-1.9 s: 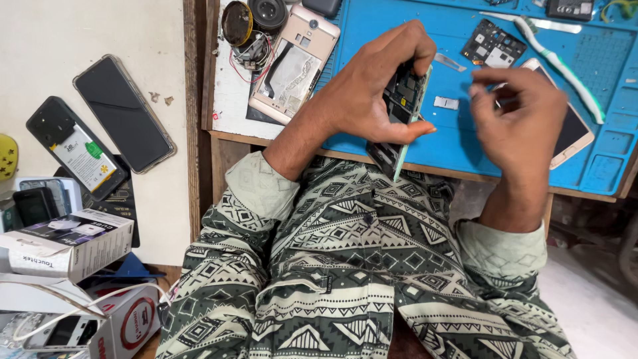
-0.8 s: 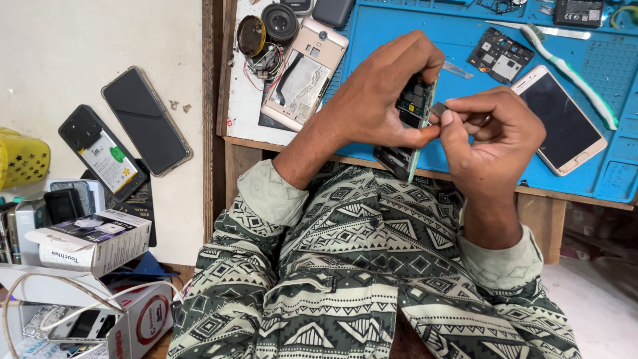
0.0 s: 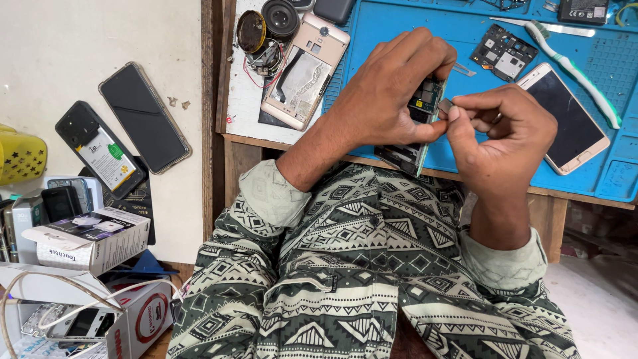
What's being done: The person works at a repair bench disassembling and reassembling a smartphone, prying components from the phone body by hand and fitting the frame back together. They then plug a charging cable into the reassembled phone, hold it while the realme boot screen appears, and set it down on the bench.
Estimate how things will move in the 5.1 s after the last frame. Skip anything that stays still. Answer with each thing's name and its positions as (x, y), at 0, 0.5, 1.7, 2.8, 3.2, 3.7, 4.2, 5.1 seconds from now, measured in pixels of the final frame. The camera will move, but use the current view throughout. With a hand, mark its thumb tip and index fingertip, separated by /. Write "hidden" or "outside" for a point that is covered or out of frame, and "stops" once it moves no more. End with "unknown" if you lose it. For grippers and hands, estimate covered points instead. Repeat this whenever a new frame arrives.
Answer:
small metal shield plate: (447, 106) (452, 98) (448, 97) (447, 95) (447, 94) (448, 94) (461, 85) (455, 93)
left hand: (444, 116)/(448, 67) (445, 114)/(446, 65) (446, 111)/(445, 65) (446, 110)/(443, 63) (446, 111)/(442, 65) (445, 112)/(442, 63) (443, 119)/(437, 59) (445, 102)/(449, 51)
right hand: (459, 102)/(460, 102) (466, 97)/(467, 97) (456, 93)/(462, 94) (456, 93)/(461, 92) (456, 91)/(462, 90) (460, 93)/(464, 92) (467, 90)/(478, 85) (464, 87)/(469, 89)

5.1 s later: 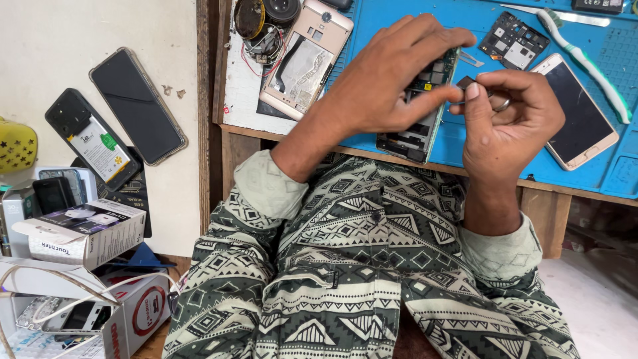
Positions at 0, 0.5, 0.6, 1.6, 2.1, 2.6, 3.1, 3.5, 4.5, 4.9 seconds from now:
opened smartphone with mint-green frame and circuit board: (420, 105) (408, 102) (409, 103) (415, 101) (414, 93) (427, 93) stops
left hand: (456, 95)/(464, 39) (435, 53)/(445, 40) (433, 55)/(442, 43) (441, 55)/(455, 36) (435, 79)/(449, 17) (446, 99)/(446, 44) (443, 101)/(447, 40) (445, 106)/(453, 49) (449, 116)/(458, 55) (449, 121)/(457, 50)
right hand: (475, 79)/(481, 81) (463, 85)/(470, 84) (464, 80)/(471, 78) (462, 80)/(470, 77) (465, 85)/(468, 83) (487, 76)/(489, 63) (469, 73)/(466, 67) (482, 80)/(479, 76) (485, 66)/(482, 67) (488, 68)/(475, 62)

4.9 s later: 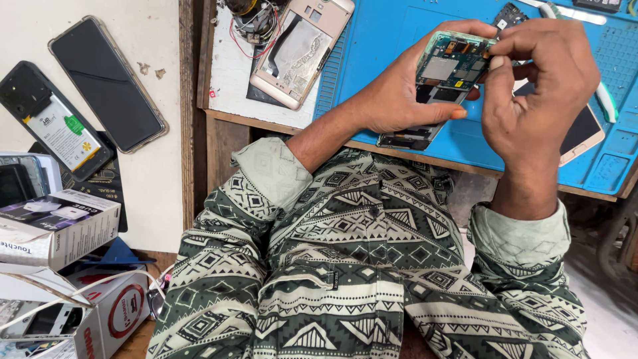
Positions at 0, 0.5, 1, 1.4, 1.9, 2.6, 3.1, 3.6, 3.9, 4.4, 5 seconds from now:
opened smartphone with mint-green frame and circuit board: (439, 87) (440, 88) (444, 93) (458, 100) (469, 116) (454, 120) (500, 145) (509, 197) (501, 194) (499, 195) (491, 148)
small metal shield plate: (474, 86) (474, 86) (474, 86) (474, 86) (481, 93) (489, 84) (495, 85) (492, 86) (489, 86) stops
left hand: (463, 115)/(480, 39) (467, 116)/(482, 39) (458, 48)/(480, 57) (449, 57)/(493, 54) (447, 70)/(496, 84) (428, 62)/(488, 79) (471, 154)/(537, 123) (481, 231)/(568, 160) (472, 228)/(563, 160) (462, 229)/(554, 164) (469, 188)/(539, 101)
right hand: (511, 61)/(500, 54) (514, 71)/(509, 64) (511, 79)/(509, 78) (491, 100)/(503, 83) (499, 102)/(511, 88) (514, 83)/(521, 82) (514, 98)/(529, 80) (502, 98)/(518, 78) (498, 97)/(511, 78) stops

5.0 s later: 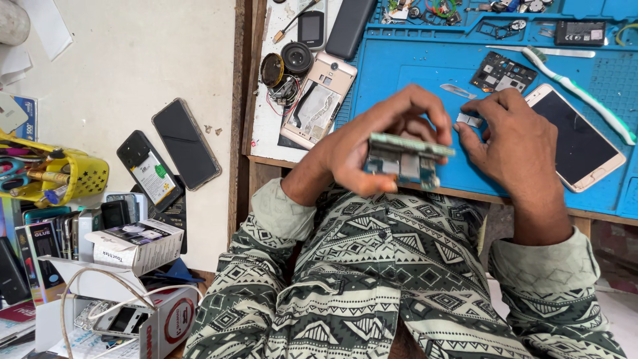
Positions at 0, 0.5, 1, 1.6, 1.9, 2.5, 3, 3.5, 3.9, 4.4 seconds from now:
opened smartphone with mint-green frame and circuit board: (407, 160) (394, 139) (389, 124) (390, 127) (389, 125) (384, 122) (366, 120) (368, 130) stops
left hand: (393, 188)/(437, 125) (380, 167)/(418, 107) (372, 149)/(405, 88) (372, 150)/(404, 98) (372, 139)/(403, 104) (370, 104)/(399, 97) (359, 81)/(397, 73) (326, 83)/(401, 51) (331, 95)/(399, 57) (340, 90)/(411, 79)
right hand: (459, 129)/(466, 112) (458, 113)/(466, 109) (428, 128)/(432, 125) (422, 131)/(429, 124) (425, 131)/(428, 121) (427, 127)/(429, 120) (396, 118)/(404, 85) (377, 124)/(383, 88) (376, 127)/(386, 93) (387, 126)/(406, 96)

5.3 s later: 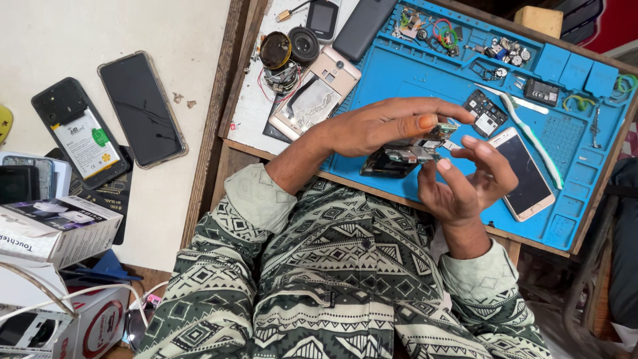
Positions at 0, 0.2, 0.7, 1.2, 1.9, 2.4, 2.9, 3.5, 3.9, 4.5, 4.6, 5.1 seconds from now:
opened smartphone with mint-green frame and circuit board: (408, 148) (407, 148) (407, 143) (410, 137) stops
left hand: (430, 123)/(469, 117) (415, 169)/(458, 125) (398, 164)/(449, 110) (391, 175)/(444, 103) (402, 163)/(434, 100) stops
right hand: (427, 156)/(444, 165) (427, 160)/(436, 173) (426, 160)/(434, 167) (428, 158)/(438, 153) (446, 133)/(450, 128) (445, 133)/(449, 136) (442, 134)/(449, 135) (443, 136)/(450, 131) (446, 136)/(451, 128) (429, 130)/(441, 124) stops

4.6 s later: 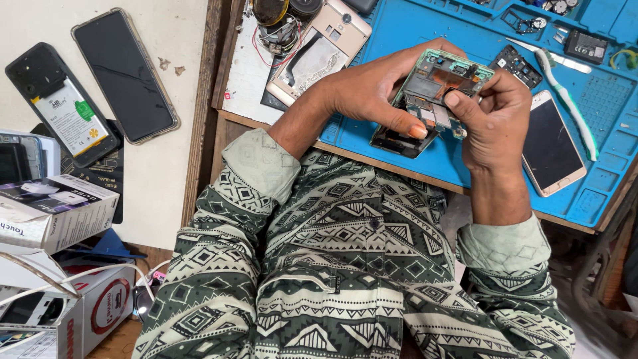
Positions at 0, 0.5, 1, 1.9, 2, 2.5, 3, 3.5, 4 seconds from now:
opened smartphone with mint-green frame and circuit board: (433, 103) (432, 104) (439, 104) (446, 105) (445, 106) (434, 107) (434, 107) (438, 109) (438, 109)
right hand: (450, 95)/(463, 90) (447, 99)/(466, 85) (488, 96)/(484, 97) (487, 93)/(486, 93) (481, 92)/(484, 94) (456, 91)/(472, 94) (474, 94)/(476, 100) (511, 102)/(505, 103) (450, 142)/(476, 119)

